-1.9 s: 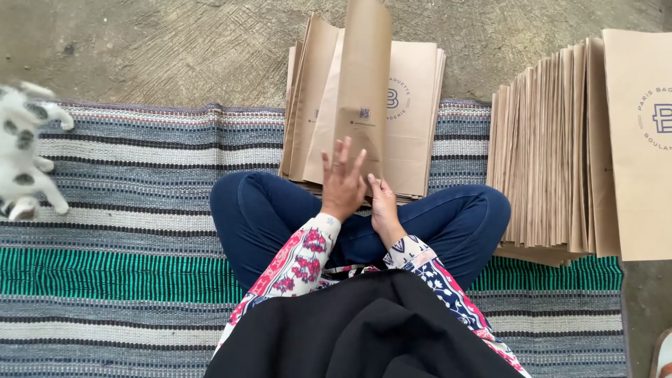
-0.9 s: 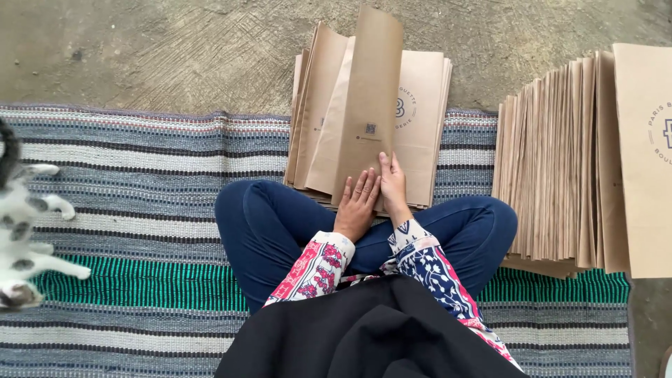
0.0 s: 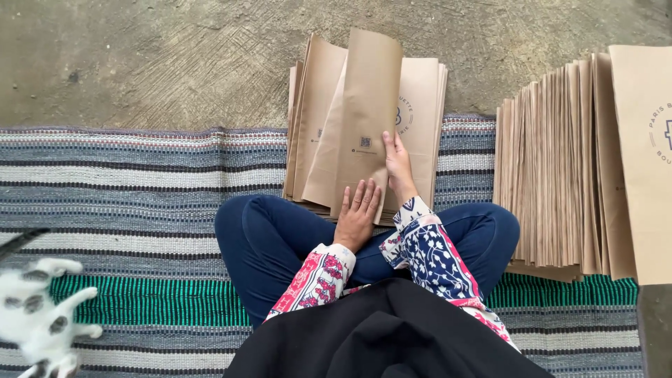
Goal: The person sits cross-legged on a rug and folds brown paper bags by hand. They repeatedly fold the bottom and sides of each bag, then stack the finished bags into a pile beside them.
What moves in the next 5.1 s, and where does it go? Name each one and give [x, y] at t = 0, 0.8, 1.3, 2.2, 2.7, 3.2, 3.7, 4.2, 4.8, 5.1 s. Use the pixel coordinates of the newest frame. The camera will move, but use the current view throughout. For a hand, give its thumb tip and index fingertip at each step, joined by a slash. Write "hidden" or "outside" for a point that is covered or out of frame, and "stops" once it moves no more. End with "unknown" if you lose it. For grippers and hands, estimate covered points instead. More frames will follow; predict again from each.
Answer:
brown paper bag with logo: [363, 126] [365, 126] [369, 127] [370, 129] [371, 128] [370, 130] [370, 129] [371, 126] [375, 131] [374, 135]
left hand: [368, 214]/[381, 187] [371, 210]/[386, 187] [370, 211]/[387, 187] [368, 215]/[388, 186] [368, 214]/[388, 185] [368, 214]/[387, 184] [372, 212]/[390, 185] [371, 213]/[390, 185] [374, 213]/[392, 191] [366, 197]/[355, 167]
right hand: [387, 132]/[393, 125] [391, 113]/[399, 109] [396, 106]/[395, 120] [404, 80]/[402, 76] [407, 58]/[409, 55] [410, 66]/[408, 64] [419, 54]/[417, 56] [404, 105]/[405, 108] [369, 165]/[385, 155] [370, 165]/[385, 157]

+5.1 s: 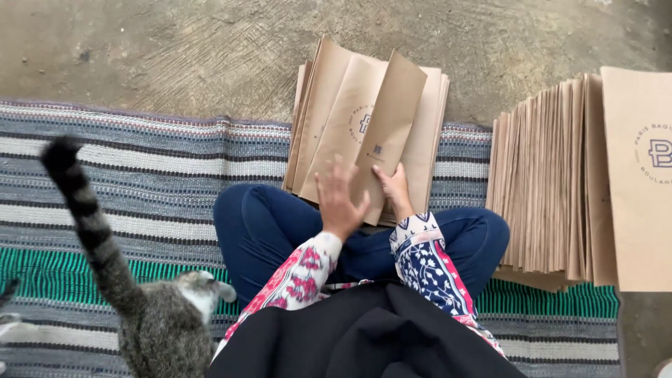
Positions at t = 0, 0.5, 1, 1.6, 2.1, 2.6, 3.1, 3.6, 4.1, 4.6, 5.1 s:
left hand: [365, 193]/[356, 163] [363, 197]/[368, 167] [388, 217]/[372, 174] [375, 211]/[372, 173] [374, 207]/[372, 169] [377, 207]/[382, 177] [381, 212]/[387, 181] [378, 210]/[389, 185] [388, 216]/[389, 181] [396, 212]/[401, 189] [395, 211]/[393, 190]
right hand: [370, 165]/[385, 160] [368, 165]/[384, 160] [381, 161]/[387, 162] [390, 129]/[425, 122] [388, 127]/[426, 106] [401, 115]/[433, 107] [415, 98]/[432, 92] [432, 84]/[437, 87] [414, 101]/[423, 99] [411, 100]/[426, 85] [391, 112]/[412, 97]

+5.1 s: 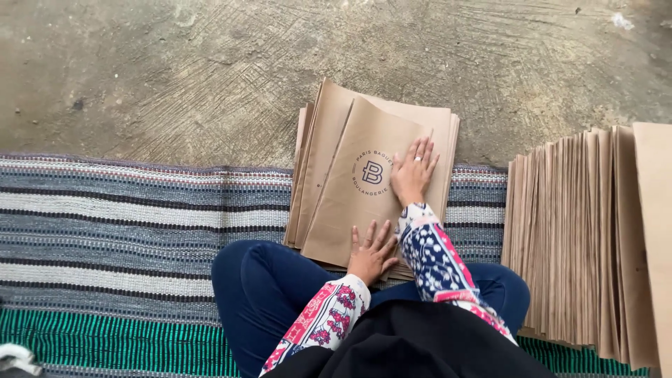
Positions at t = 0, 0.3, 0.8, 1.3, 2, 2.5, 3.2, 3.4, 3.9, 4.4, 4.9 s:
brown paper bag with logo: [369, 186] [368, 182] [367, 187] [365, 185] [369, 184] [367, 176] [372, 175] [379, 180] [380, 181] [379, 175] [382, 174]
left hand: [400, 260]/[398, 236] [387, 261]/[390, 241] [397, 261]/[398, 240] [397, 262]/[403, 240] [391, 286]/[389, 264] [367, 270]/[382, 254] [359, 250]/[336, 216] [358, 252]/[338, 218] [359, 254]/[338, 218] [343, 230]/[323, 204] [336, 234]/[331, 217]
right hand: [395, 154]/[417, 138] [366, 206]/[390, 187] [386, 163]/[408, 145] [396, 135]/[419, 118] [367, 192]/[383, 169] [365, 186]/[380, 162] [365, 205]/[382, 183] [367, 220]/[388, 200] [368, 241]/[389, 215] [404, 239]/[422, 223] [420, 229]/[424, 220]

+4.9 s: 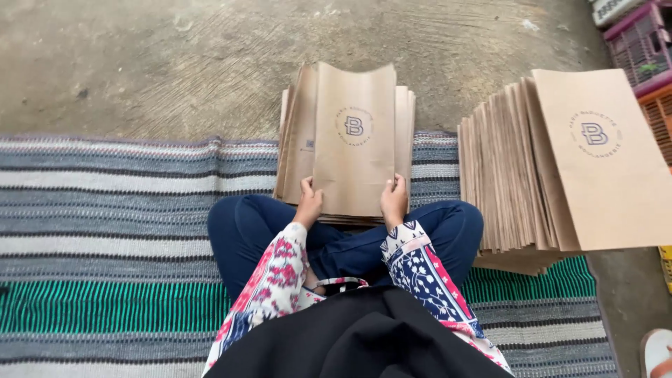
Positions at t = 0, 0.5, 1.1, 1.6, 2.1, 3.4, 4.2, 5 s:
brown paper bag with logo: [355, 142] [483, 109] [591, 160] [586, 156] [600, 154] [573, 158] stops
brown paper bag with logo: [308, 134] [308, 134] [308, 134] [308, 134] [308, 134] [308, 134] [308, 134] [350, 138]
left hand: [319, 190]/[313, 177] [465, 203]/[454, 186] [604, 236]/[574, 218] [603, 227]/[564, 187] [608, 227]/[567, 184] [303, 205]/[296, 188] [302, 202]/[296, 185] [318, 214]/[322, 184]
right hand: [391, 181]/[394, 175] [559, 165]/[566, 157] [668, 203]/[670, 195] [662, 212]/[663, 198] outside [364, 205]/[384, 174] [359, 217]/[360, 180] [358, 205]/[359, 202]

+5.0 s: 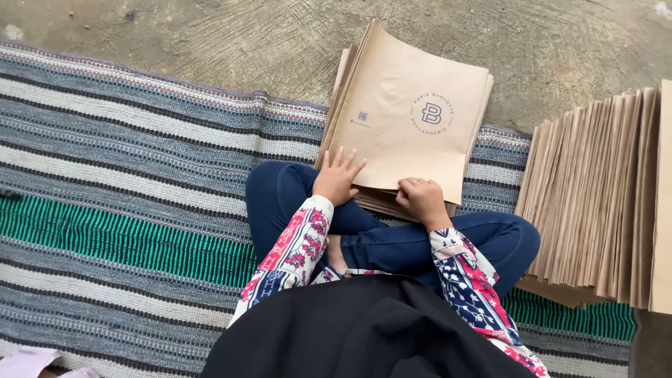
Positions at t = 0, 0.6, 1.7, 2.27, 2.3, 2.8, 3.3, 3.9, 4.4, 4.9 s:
brown paper bag with logo: [407, 116] [411, 115] [410, 120] [407, 125] [407, 124] [407, 122] [399, 119] [387, 123] [393, 110] [399, 106]
left hand: [357, 193]/[367, 162] [368, 184]/[363, 155] [350, 167]/[361, 152] [373, 175]/[375, 153] [374, 175]/[377, 153] [371, 183]/[362, 151] [372, 166]/[374, 159] [373, 208]/[378, 189] [365, 191]/[362, 194] [367, 180]/[341, 165]
right hand: [401, 191]/[403, 189] [407, 185]/[410, 185] [411, 169]/[399, 147] [394, 184]/[394, 149] [393, 185]/[394, 149] [392, 187]/[396, 151] [385, 197]/[383, 159] [403, 13]/[403, 23] outside/[424, 4] outside

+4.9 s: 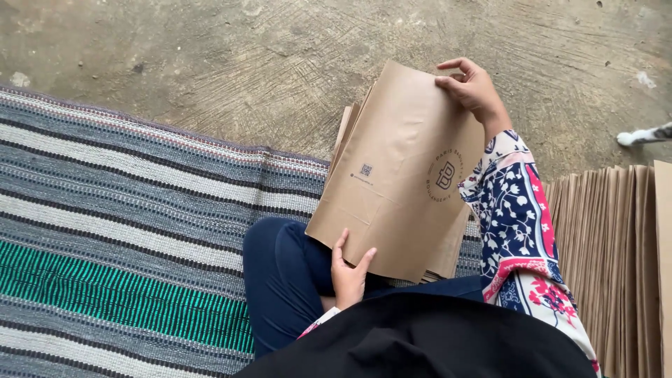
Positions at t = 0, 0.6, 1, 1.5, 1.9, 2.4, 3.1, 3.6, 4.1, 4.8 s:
brown paper bag with logo: [404, 173] [412, 173] [417, 174] [421, 176] [419, 175] [413, 182] [414, 183] [418, 185] stops
left hand: [372, 250]/[346, 231] [373, 252]/[351, 232] [374, 254]/[359, 236] [385, 261]/[374, 241] [388, 257]/[380, 238] [394, 253]/[381, 236] [399, 224]/[388, 199] [399, 225]/[391, 200] [386, 247]/[381, 224] [384, 252]/[384, 231]
right hand: [435, 80]/[438, 69] [460, 97]/[450, 82] [462, 91]/[458, 88] [478, 71]/[471, 93] [452, 152]/[418, 130] [435, 150]/[415, 149] [429, 180]/[411, 160] [412, 207]/[398, 198] [413, 204]/[402, 198] [398, 236]/[386, 225]

